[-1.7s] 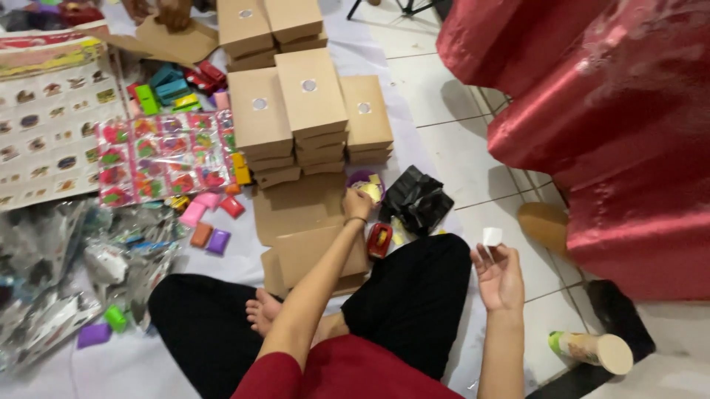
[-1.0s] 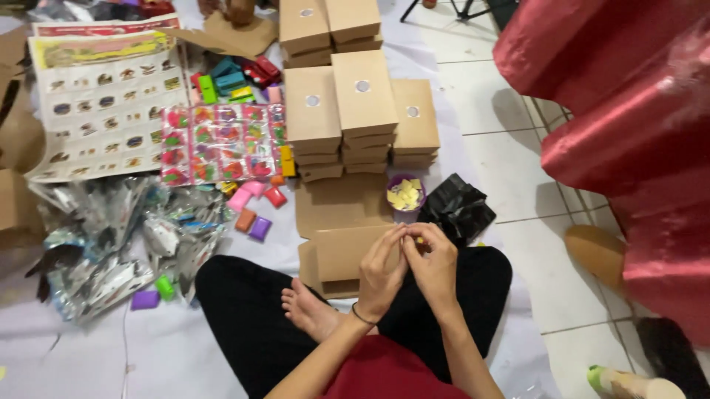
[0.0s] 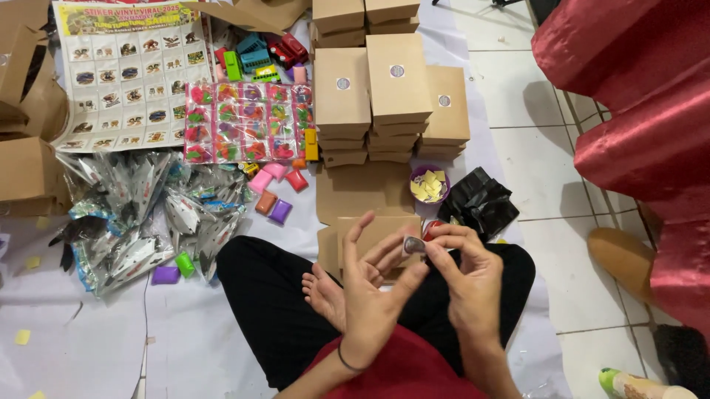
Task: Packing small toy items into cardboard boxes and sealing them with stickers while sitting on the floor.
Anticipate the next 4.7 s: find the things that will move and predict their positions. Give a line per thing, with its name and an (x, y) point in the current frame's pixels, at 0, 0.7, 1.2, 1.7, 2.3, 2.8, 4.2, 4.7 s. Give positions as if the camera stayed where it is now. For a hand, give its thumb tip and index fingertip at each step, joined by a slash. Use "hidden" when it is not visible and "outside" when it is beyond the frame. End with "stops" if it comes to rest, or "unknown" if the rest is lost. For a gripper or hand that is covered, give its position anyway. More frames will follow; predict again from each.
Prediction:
brown cardboard box: (377, 242) (377, 242) (377, 242) (379, 240) (377, 243) (377, 256) (387, 229) (384, 242)
round logo sticker: (413, 245) (389, 242) (387, 260) (423, 223) hidden hidden (398, 175) (370, 195)
left hand: (426, 267)/(376, 215) (386, 246)/(381, 247) (384, 257)/(377, 251) (395, 228)/(392, 209) (398, 224)/(389, 218) (407, 224)/(387, 227) (366, 225)/(364, 217) (341, 240)/(342, 233)
right hand: (429, 245)/(429, 245) (412, 237)/(405, 245) (386, 259)/(388, 256) (415, 228)/(444, 211) (414, 225)/(434, 207) (405, 226)/(425, 206) (373, 238)/(400, 174) (364, 239)/(371, 196)

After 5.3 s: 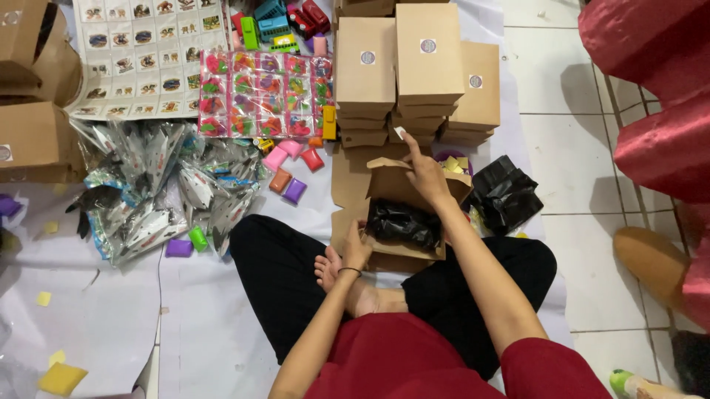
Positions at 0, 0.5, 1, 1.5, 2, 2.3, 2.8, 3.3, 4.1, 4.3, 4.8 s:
round logo sticker: (399, 132) (388, 133) (374, 146) (402, 179) (397, 181) (399, 176) (400, 177) (406, 169) (411, 173) (413, 175) (413, 179)
left hand: (372, 236)/(367, 218) (380, 178)/(375, 171) (383, 186)/(381, 181) (379, 182)/(375, 177) (366, 188)/(356, 168) (377, 177)/(379, 171) (375, 176)/(376, 171) (383, 189)/(379, 177) (378, 183)/(377, 180) stops
right hand: (408, 173)/(401, 132) (389, 170)/(387, 133) (390, 170)/(378, 146) (397, 193)/(404, 179) (380, 185)/(401, 173) (381, 186)/(402, 174) (379, 184)/(400, 174) (384, 175)/(411, 167) (390, 184)/(414, 168) (393, 184)/(417, 169) (395, 186)/(413, 175)

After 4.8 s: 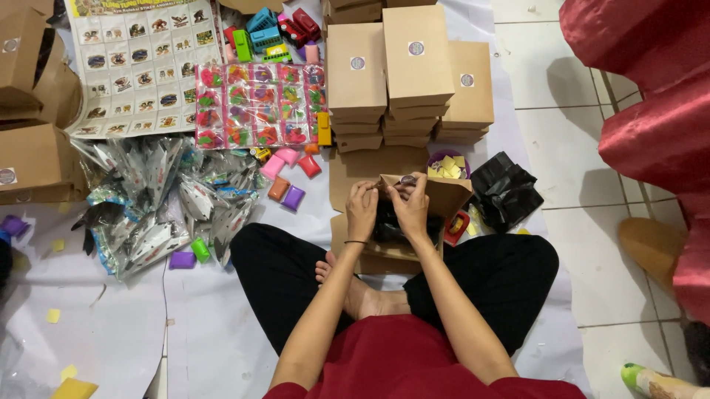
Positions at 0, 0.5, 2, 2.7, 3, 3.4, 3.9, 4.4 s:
round logo sticker: (408, 181) (407, 182) (408, 182) (396, 186) (391, 188) (392, 192) stops
right hand: (391, 188)/(409, 176) (391, 190)/(408, 176) (390, 194)/(408, 178) (387, 197)/(396, 180) (384, 198)/(390, 181) (386, 195)/(394, 185) (381, 192)/(401, 182) (376, 190)/(397, 189)

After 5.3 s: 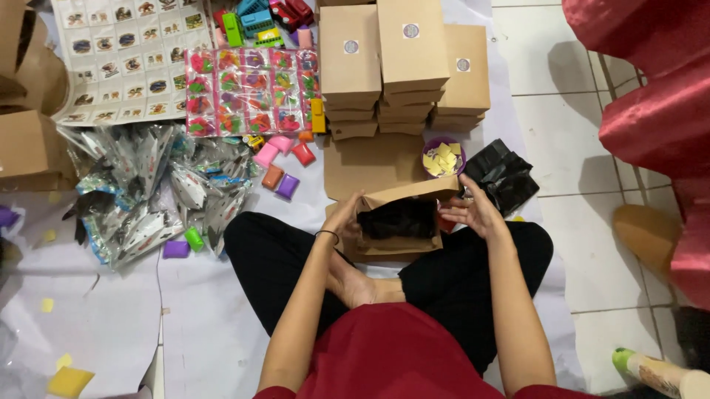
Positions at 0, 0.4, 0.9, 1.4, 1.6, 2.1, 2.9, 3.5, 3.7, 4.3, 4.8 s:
brown cardboard box: (401, 217) (400, 218) (396, 215) (397, 215) (395, 212) (383, 202) (385, 198) (378, 197) (385, 202) (387, 201) (387, 195)
round logo sticker: hidden hidden (454, 206) (454, 213) (454, 216) (440, 214) (437, 214) (424, 211) (430, 214) (433, 209) (434, 207)
left hand: (379, 192)/(363, 206) (361, 201)/(354, 213) (359, 216)/(353, 216) (369, 216)/(355, 221) (363, 213)/(355, 223) (349, 199)/(342, 214) (345, 198)/(350, 210) (349, 204)/(344, 205) (356, 211)/(344, 218) (365, 220)/(358, 213) (358, 198)/(348, 208)
right hand: (462, 171)/(465, 189) (449, 175)/(454, 191) (437, 211)/(449, 208) (437, 216)/(453, 211) (434, 215)/(450, 214) (425, 207)/(436, 210) (425, 212)/(436, 211) (411, 212)/(428, 210) (416, 215)/(433, 216) (421, 207)/(435, 208) (421, 201)/(432, 203)

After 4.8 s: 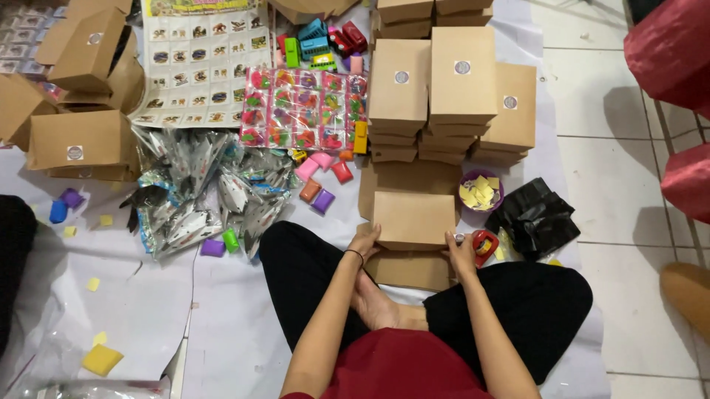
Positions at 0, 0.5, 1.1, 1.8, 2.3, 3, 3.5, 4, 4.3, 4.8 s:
brown cardboard box: (414, 219) (414, 217) (412, 216) (416, 235) (420, 232) (417, 236) (422, 237) (421, 236) (422, 235) (412, 213)
round logo sticker: (459, 237) (461, 236) (452, 233) (466, 218) (472, 212) (483, 238) (458, 239) (455, 243) (453, 240) (455, 234)
left hand: (385, 219)/(373, 227) (383, 218)/(377, 225) (377, 220)/(373, 215) (374, 213)/(364, 207) (418, 243)/(420, 229) (415, 241)/(419, 237) (418, 240)/(412, 244) (418, 243)/(416, 244) (423, 244)/(419, 239) (416, 252)/(414, 247)
right hand: (447, 229)/(458, 233) (449, 226)/(460, 232) (444, 229)/(453, 232) (461, 217)/(468, 221) (454, 204)/(478, 212) (461, 230)/(486, 231) (425, 221)/(463, 239) (420, 236)/(461, 239) (421, 237)/(460, 238) (444, 226)/(457, 232)

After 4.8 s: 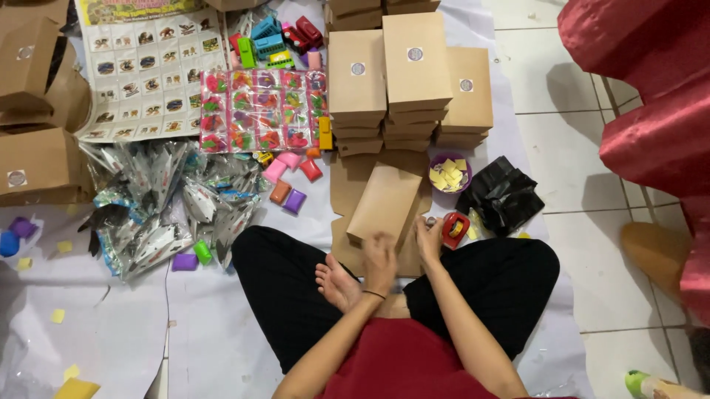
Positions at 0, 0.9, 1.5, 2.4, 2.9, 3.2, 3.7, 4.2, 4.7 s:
brown cardboard box: (385, 205) (380, 214) (393, 217) stops
round logo sticker: (430, 221) (399, 203) (399, 229) (396, 217) stops
left hand: (392, 244)/(390, 238) (356, 224)/(352, 213) (357, 234)/(342, 216) (390, 214)/(393, 211) (394, 212)/(394, 210) (394, 221)/(392, 214) (391, 221)/(378, 207) (389, 221)/(383, 206) (388, 223)/(363, 205)
right hand: (419, 214)/(432, 219) (403, 205)/(397, 199) (402, 230)/(417, 204) (395, 219)/(399, 218) (398, 221)/(399, 219) (399, 224)/(401, 218) (398, 222)/(415, 213) (398, 222)/(414, 213) (404, 228)/(419, 218)

